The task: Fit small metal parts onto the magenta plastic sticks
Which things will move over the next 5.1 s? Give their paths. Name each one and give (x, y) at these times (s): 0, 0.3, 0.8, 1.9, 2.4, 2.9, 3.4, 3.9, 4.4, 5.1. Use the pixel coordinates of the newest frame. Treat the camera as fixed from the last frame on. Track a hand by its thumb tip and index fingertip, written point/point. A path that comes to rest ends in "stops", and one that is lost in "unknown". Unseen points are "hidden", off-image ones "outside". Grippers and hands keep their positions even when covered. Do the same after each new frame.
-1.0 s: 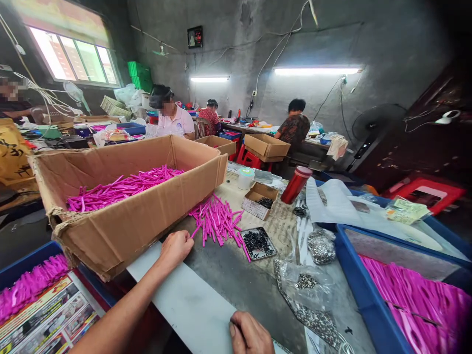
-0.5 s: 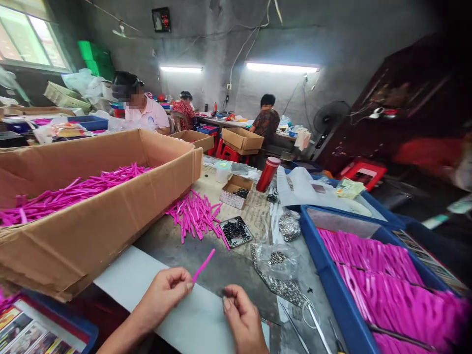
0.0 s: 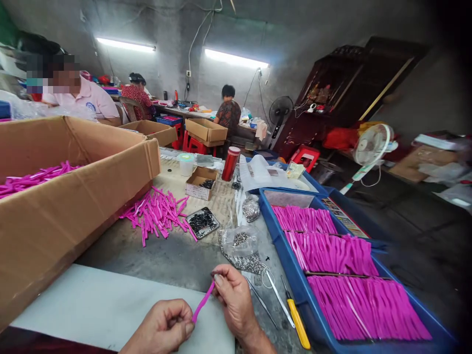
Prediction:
magenta plastic stick: (204, 300) (206, 286) (202, 256) (198, 252) (196, 250) (184, 252) (183, 252) (183, 252) (186, 254) (187, 253)
left hand: (195, 326)/(184, 334) (211, 287)/(211, 294) (203, 257)/(204, 263) (196, 254)/(201, 263) (194, 253)/(198, 262) (191, 250)/(194, 248) (191, 250)/(193, 255) (191, 250)/(193, 257) (195, 253)/(198, 255) (196, 253)/(198, 260)
right hand: (216, 276)/(213, 275) (211, 277)/(208, 279) (236, 235)/(232, 236) (206, 231)/(206, 233) (206, 229)/(204, 233) (198, 237)/(200, 243) (196, 242)/(201, 247) (195, 245)/(199, 251) (198, 246)/(200, 252) (200, 248)/(204, 254)

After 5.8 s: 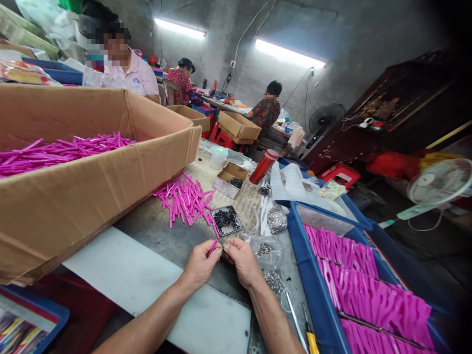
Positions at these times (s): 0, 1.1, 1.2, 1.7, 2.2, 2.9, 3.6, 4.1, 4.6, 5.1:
magenta plastic stick: (213, 248) (212, 246) (213, 246) (215, 247) (216, 248) (215, 248) (224, 246) stops

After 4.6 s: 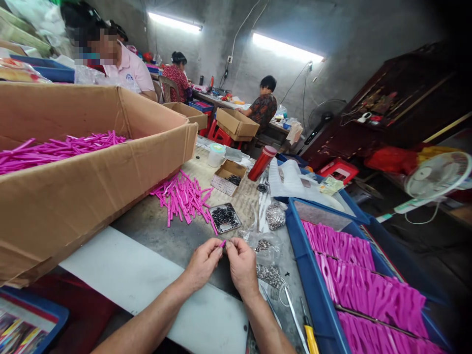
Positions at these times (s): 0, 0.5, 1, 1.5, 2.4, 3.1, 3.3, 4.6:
right hand: (228, 242)/(226, 247) (229, 240)/(227, 247) (264, 240)/(259, 242) (266, 245)/(262, 251) (265, 242)/(263, 249) (243, 266)/(238, 268) (243, 271)/(237, 273) (240, 271)/(237, 272)

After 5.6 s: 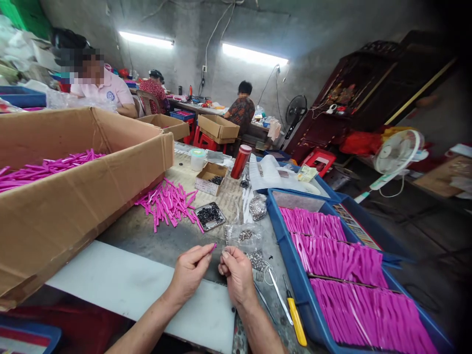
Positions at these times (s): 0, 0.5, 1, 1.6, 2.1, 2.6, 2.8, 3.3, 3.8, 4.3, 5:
magenta plastic stick: (213, 247) (219, 256) stops
left hand: (210, 256)/(218, 247) (215, 266)/(223, 254) (216, 267)/(225, 256) stops
right hand: (223, 253)/(224, 255) (225, 256)/(225, 260) (225, 256)/(223, 263) (224, 257)/(219, 265) (226, 257)/(222, 268) (225, 257)/(223, 268) (225, 258)/(222, 264) (224, 258)/(223, 263) (226, 256)/(223, 269) (225, 257)/(223, 262) (225, 257)/(222, 263)

